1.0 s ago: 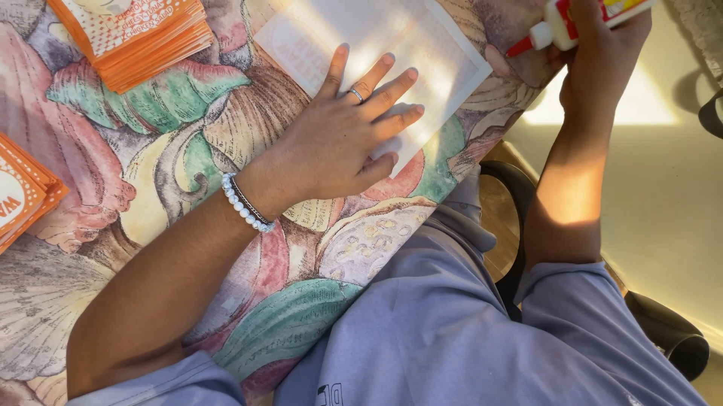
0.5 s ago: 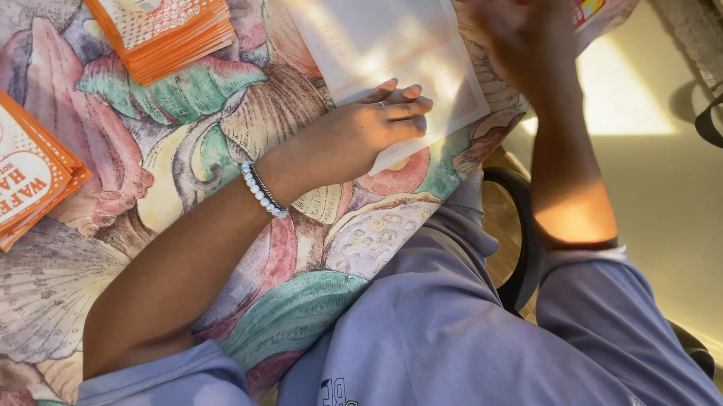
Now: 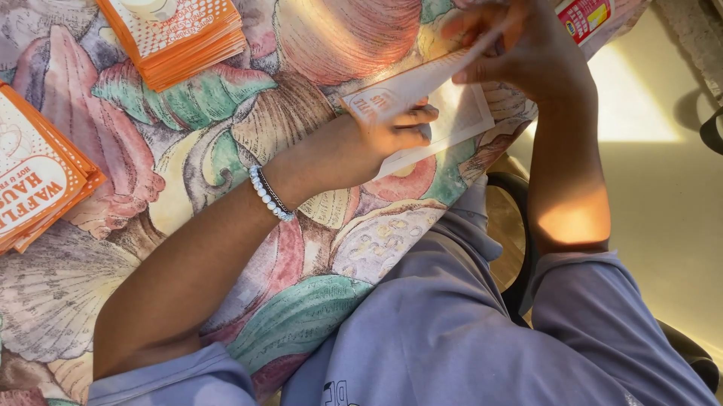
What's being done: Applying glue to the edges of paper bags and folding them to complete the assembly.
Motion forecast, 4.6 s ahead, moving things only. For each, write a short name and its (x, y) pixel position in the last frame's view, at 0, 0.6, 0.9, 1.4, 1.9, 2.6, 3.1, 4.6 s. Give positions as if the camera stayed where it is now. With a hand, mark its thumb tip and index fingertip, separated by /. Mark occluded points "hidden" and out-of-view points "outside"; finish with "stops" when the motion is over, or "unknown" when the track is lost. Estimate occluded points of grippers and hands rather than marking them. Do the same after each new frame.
orange and white Waffle Haus paper bag: (424, 96) (424, 174) (447, 185) (476, 118) (470, 139) (463, 149) (453, 139) (463, 113)
left hand: (379, 138)/(427, 139) (401, 93)/(412, 138) (427, 138)/(428, 138) (438, 122)/(435, 107) (439, 111)/(444, 96) (435, 108)/(442, 98) (430, 100)/(436, 89) (394, 75)/(392, 72)
right hand: (456, 85)/(464, 22) (462, 118)/(454, 120) (479, 125)/(485, 95) (497, 105)/outside (503, 99)/(648, 12) (506, 100)/(623, 9) (453, 92)/outside (531, 81)/(634, 16)

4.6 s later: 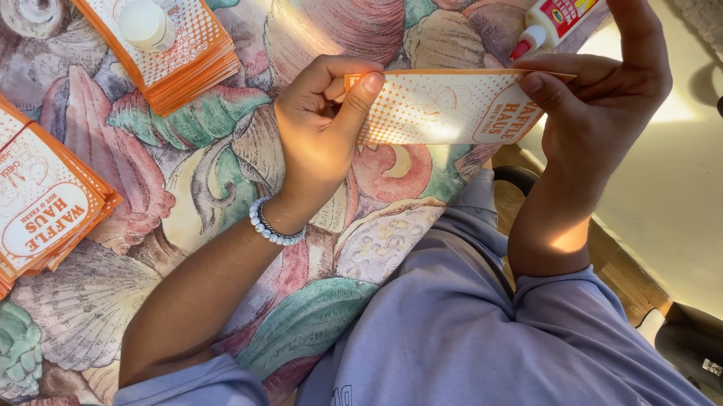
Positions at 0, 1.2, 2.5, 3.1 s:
orange and white Waffle Haus paper bag: (450, 107) (410, 106) (413, 104) (456, 101)
left hand: (375, 77)/(373, 74) (392, 158)/(384, 105) (393, 152)/(383, 111) (445, 238)/(442, 192)
right hand: (518, 69)/outside (435, 57)/(423, 40) (494, 81)/(501, 52) (503, 134)/(522, 97)

